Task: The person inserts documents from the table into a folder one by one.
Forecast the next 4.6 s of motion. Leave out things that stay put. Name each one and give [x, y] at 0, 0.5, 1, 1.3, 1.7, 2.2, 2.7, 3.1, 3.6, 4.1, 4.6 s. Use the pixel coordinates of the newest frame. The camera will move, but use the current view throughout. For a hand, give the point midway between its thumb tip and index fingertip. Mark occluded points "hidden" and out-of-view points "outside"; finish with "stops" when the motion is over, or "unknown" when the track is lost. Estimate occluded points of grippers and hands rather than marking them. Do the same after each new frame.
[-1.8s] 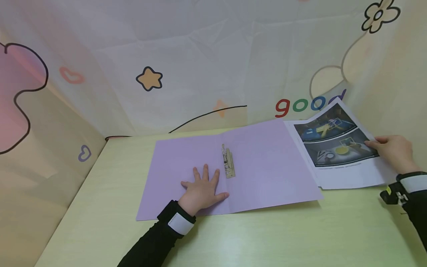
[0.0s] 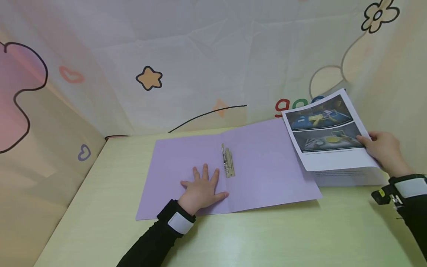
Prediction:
document with two color photos: [327, 131] [318, 132] [308, 133] [302, 135] [294, 137] [285, 141] [276, 145] [271, 148] [267, 153] stops
right hand: [354, 136] [344, 135] [334, 135] [328, 136] [319, 139] [309, 141] [300, 143] [295, 145] [290, 149] [291, 151] [291, 152]

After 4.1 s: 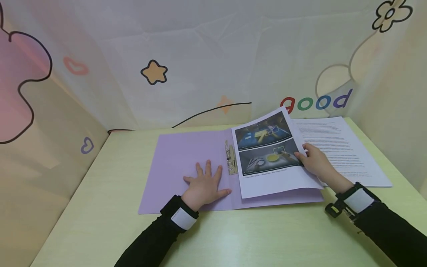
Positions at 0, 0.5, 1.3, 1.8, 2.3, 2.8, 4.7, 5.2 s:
document with two color photos: [270, 152] [270, 152] [266, 158] stops
right hand: [295, 150] [295, 151] [288, 154] [292, 156] [299, 153] [320, 152] [358, 155] [360, 154]

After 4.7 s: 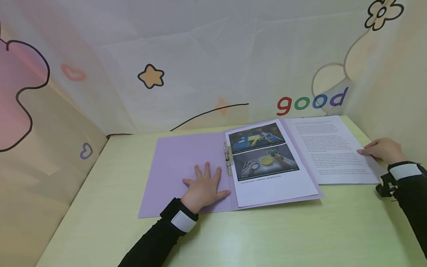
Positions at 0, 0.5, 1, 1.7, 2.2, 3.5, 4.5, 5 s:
document with dense text paragraphs: [334, 148] [335, 148] [337, 147] [338, 146] [338, 148] [341, 143] [335, 136] [330, 135]
right hand: [356, 152] [358, 151] [361, 149] [365, 141] [364, 143] [368, 144] [365, 139] [359, 137]

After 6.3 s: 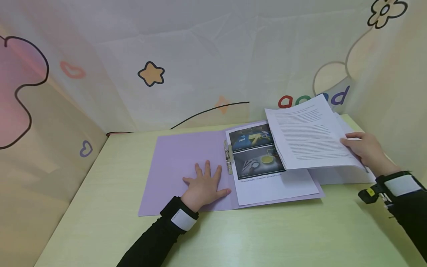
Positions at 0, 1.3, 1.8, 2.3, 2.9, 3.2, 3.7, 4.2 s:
document with dense text paragraphs: [310, 136] [290, 144] [285, 146] [279, 150] [275, 153] [272, 153] [270, 156] [268, 159]
right hand: [337, 137] [318, 141] [312, 143] [306, 144] [302, 146] [299, 147] [297, 149] [294, 151]

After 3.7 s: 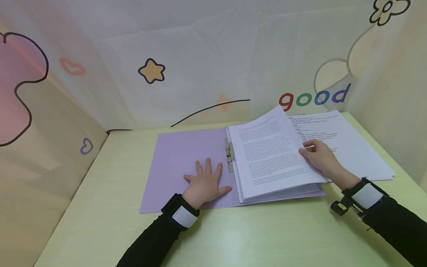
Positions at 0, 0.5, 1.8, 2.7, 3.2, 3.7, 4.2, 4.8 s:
right hand: [298, 147] [295, 149] [298, 155] [334, 146] [349, 148] [357, 152] [363, 155] [362, 152]

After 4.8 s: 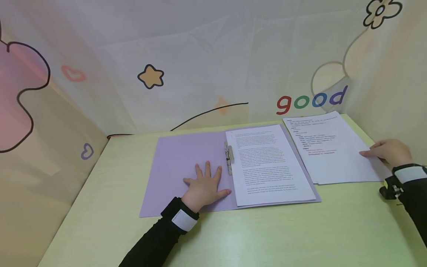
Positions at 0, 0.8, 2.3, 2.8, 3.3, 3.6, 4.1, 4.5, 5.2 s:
document with sparse black and red text: [333, 145] [335, 145] [337, 144] [337, 144] [338, 142] [337, 139] [336, 135] [332, 132] [323, 133]
right hand: [361, 153] [364, 152] [369, 144] [370, 146] [372, 147] [372, 147] [370, 147] [366, 145] [356, 145]

